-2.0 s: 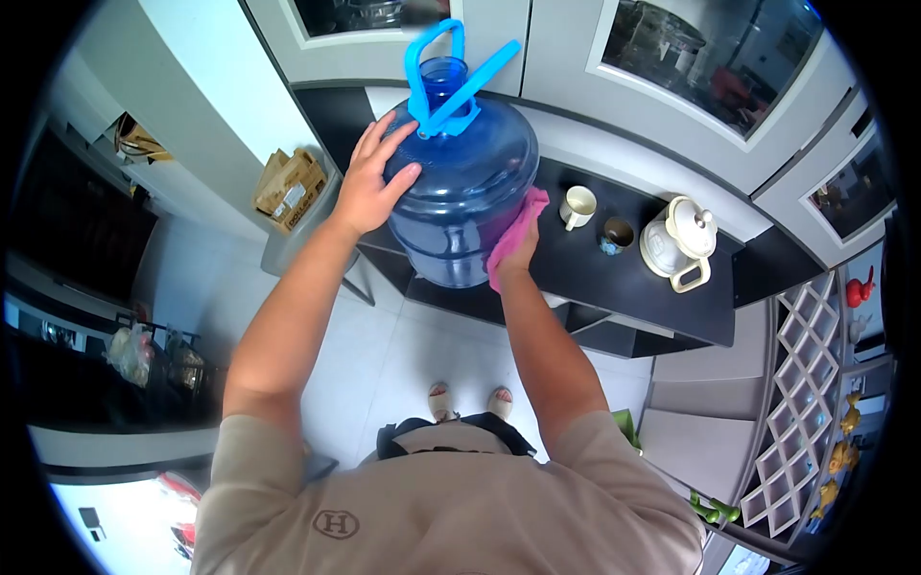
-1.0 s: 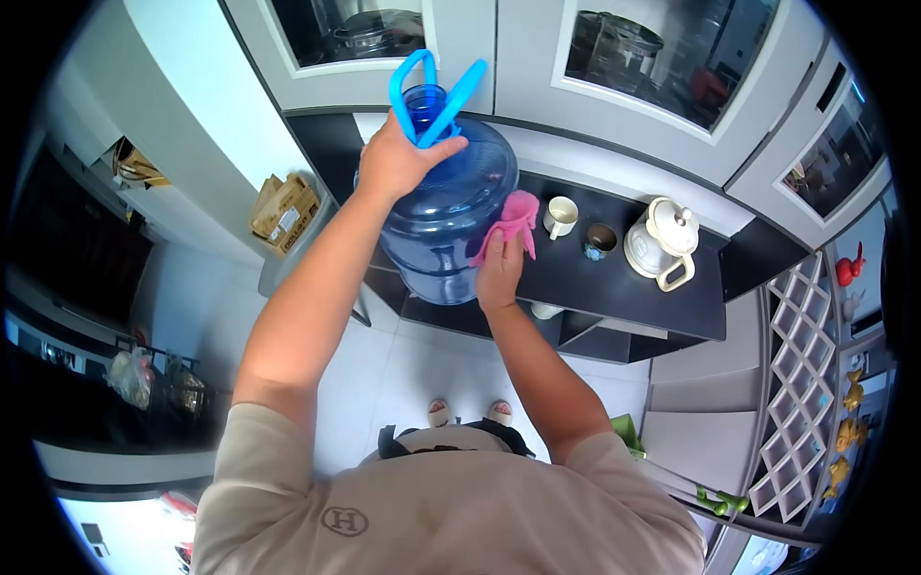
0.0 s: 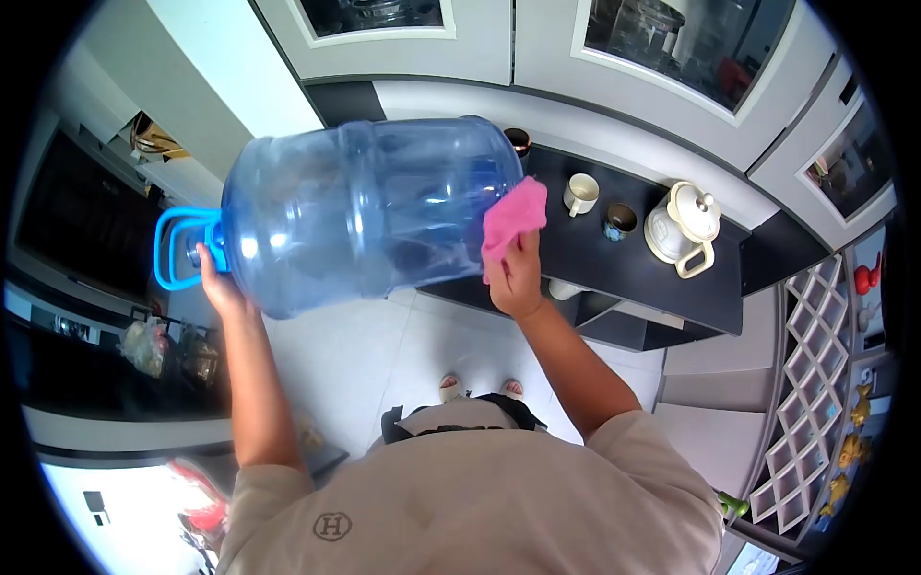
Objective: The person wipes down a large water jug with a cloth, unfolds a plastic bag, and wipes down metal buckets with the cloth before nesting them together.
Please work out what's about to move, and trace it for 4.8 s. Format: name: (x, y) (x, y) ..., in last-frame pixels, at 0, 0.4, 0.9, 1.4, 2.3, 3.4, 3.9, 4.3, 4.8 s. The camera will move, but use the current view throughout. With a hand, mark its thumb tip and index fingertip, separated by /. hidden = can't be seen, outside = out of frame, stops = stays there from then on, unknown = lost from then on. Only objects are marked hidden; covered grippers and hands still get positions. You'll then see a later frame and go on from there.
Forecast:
large blue water jug: (363, 213) (384, 204) (411, 230) (386, 207) (397, 203) (370, 231) (368, 250) (361, 260) (379, 328)
pink cloth: (514, 218) (519, 141) (555, 268) (528, 246) (529, 249) (517, 265) (536, 206) (534, 215) (534, 215)
left hand: (199, 246)/(221, 226) (237, 265)/(254, 241) (242, 264)/(263, 243) (232, 253)/(249, 233) (244, 273)/(260, 250) (205, 268)/(232, 248) (213, 258)/(218, 248) (267, 229)/(254, 209) (392, 320)/(382, 277)
right hand: (487, 248)/(488, 231) (497, 172)/(480, 141) (516, 181)/(495, 194) (510, 189)/(492, 171) (548, 206)/(531, 187) (481, 218)/(466, 218) (512, 189)/(516, 188) (497, 218)/(497, 180) (412, 307)/(388, 273)

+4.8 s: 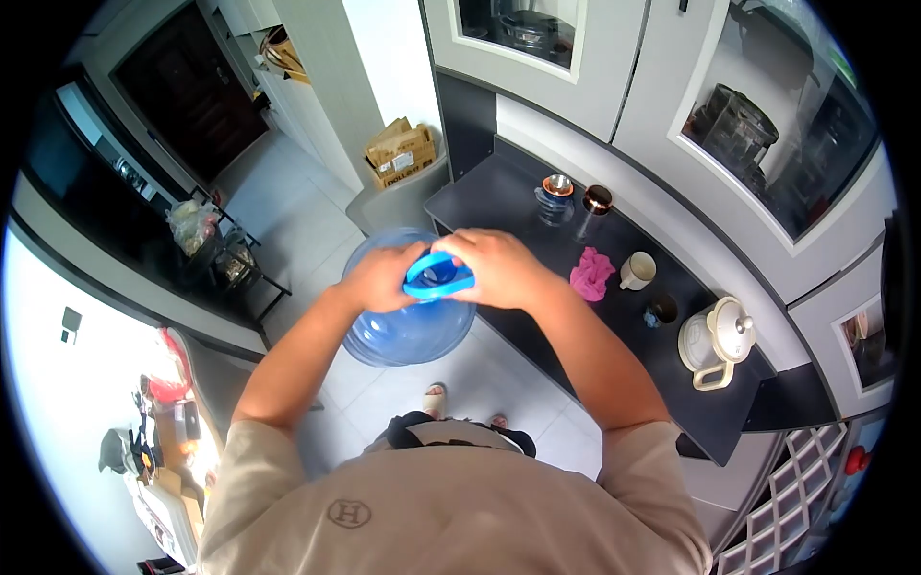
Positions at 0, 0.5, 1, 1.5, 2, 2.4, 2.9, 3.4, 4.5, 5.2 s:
large blue water jug: (409, 305) (380, 293) (290, 232) (298, 133) (360, 124) (370, 114) stops
left hand: (423, 297)/(432, 258) (354, 285)/(344, 245) (263, 266)/(261, 261) (266, 194)/(266, 195) (307, 150)/(308, 153) (350, 134)/(357, 122) (348, 120)/(351, 116) (387, 202)/(399, 197) (505, 275)/(522, 262) (497, 370)/(510, 354)
right hand: (445, 291)/(439, 253) (393, 264)/(402, 255) (301, 199)/(311, 202) (310, 96)/(320, 100) (352, 97)/(364, 96) (356, 96)/(365, 76) (362, 116)/(375, 103) (408, 246)/(423, 248) (546, 357)/(566, 353) (558, 415)/(568, 414)

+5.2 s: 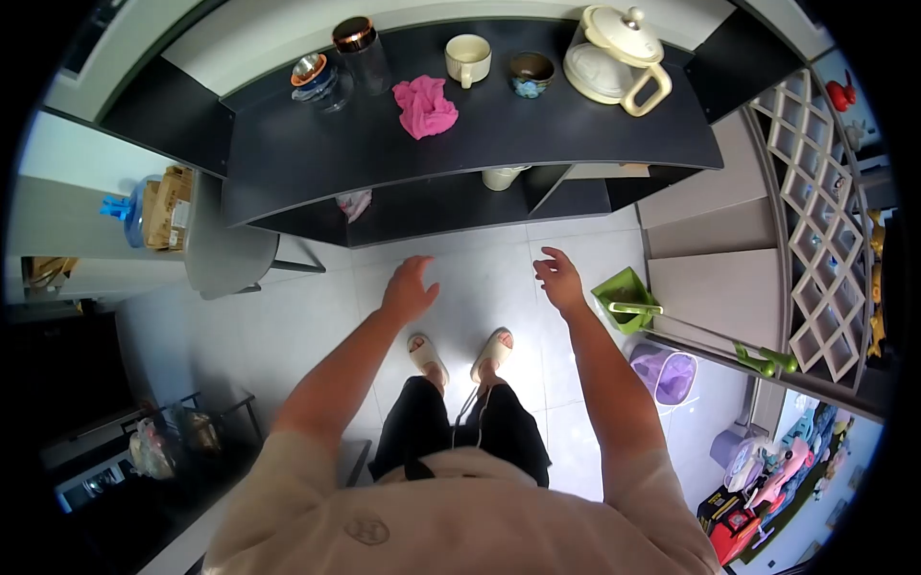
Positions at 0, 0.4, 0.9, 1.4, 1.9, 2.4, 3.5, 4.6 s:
clear plastic bag with red print: (354, 204) (354, 204) (354, 204) (354, 204) (380, 218) (437, 218) (466, 249) (489, 265)
left hand: (434, 284)/(429, 257) (444, 259)/(439, 239) (428, 229)/(419, 214) (367, 231)/(360, 221) (407, 251)/(407, 233) (405, 230)/(396, 220) (399, 218)/(404, 216) (418, 240)/(412, 239)
right hand: (535, 262)/(542, 250) (501, 220)/(521, 210) (450, 213)/(455, 202) (391, 238)/(389, 228) (410, 224)/(424, 215) (490, 226)/(487, 219) (518, 242)/(518, 240) (529, 244)/(533, 236)

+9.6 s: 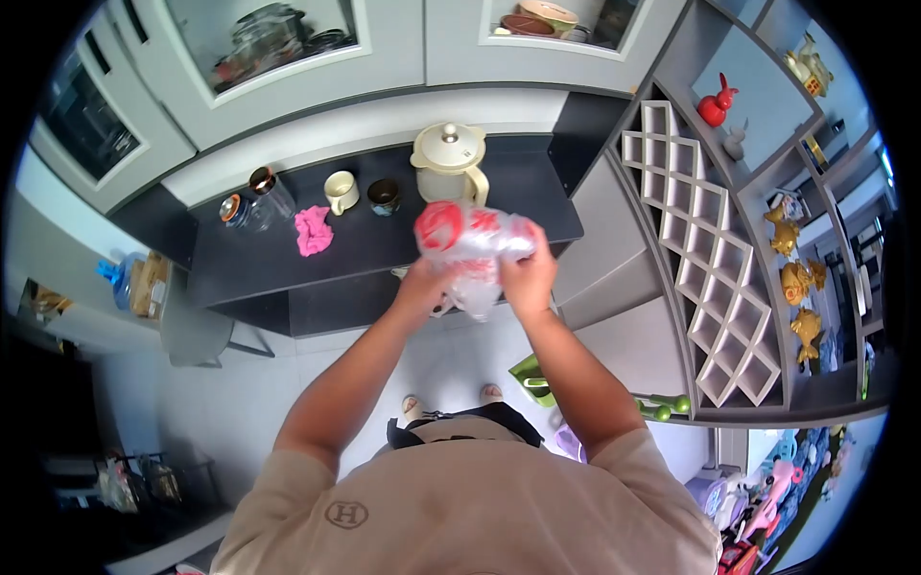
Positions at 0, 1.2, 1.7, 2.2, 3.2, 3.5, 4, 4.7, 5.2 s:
clear plastic bag with red print: (471, 247) (633, 213) (588, 190) hidden hidden hidden hidden hidden hidden
cream metal bucket: hidden hidden hidden hidden hidden hidden (400, 256) (398, 276) (390, 313)
cream metal bucket: (407, 272) (407, 272) (407, 272) (407, 272) (407, 272) (407, 272) (407, 272) (397, 294) (393, 353)
left hand: (460, 271)/(457, 254) (638, 209)/(620, 200) (587, 199)/(578, 194) (500, 213)/(499, 208) (291, 321)/(297, 314) (351, 320)/(357, 315) (395, 301)/(395, 292) (395, 295)/(397, 290) (386, 351)/(387, 341)
right hand: (498, 254)/(511, 223) (622, 234)/(647, 210) (593, 191)/(615, 177) (537, 195)/(537, 194) (353, 309)/(357, 302) (398, 312)/(403, 305) (407, 288)/(405, 267) (403, 302)/(401, 298) (400, 349)/(397, 342)

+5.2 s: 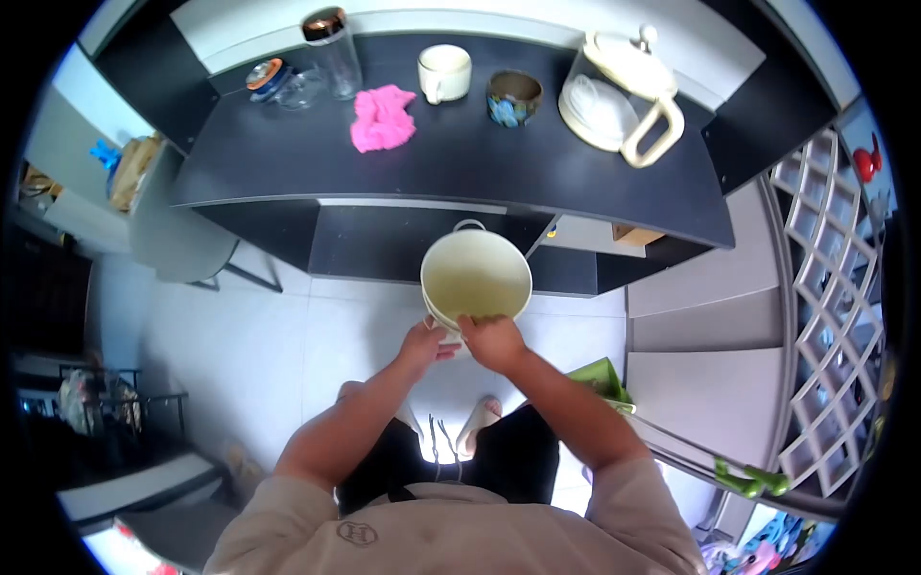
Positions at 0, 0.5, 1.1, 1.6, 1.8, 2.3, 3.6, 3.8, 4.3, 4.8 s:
pink cloth: (383, 118) (383, 118) (383, 118) (383, 118) (383, 118) (383, 118) (383, 118) (383, 118) (366, 104) (169, 51)
cream metal bucket: (476, 279) (470, 285) hidden hidden hidden hidden (113, 45) (130, 34) outside hidden
cream metal bucket: (452, 336) (432, 453) (81, 212) (87, 160) (92, 146) (124, 120) (129, 86) stops
left hand: (444, 333)/(447, 317) (372, 421)/(382, 380) (43, 195)/(73, 176) (62, 156)/(77, 145) (71, 141)/(85, 133) (87, 111)/(102, 113) (115, 115)/(121, 69) (133, 91)/(138, 66) (180, 20)/(167, 29) unknown
right hand: (470, 336)/(468, 326) (445, 452)/(440, 419) unknown

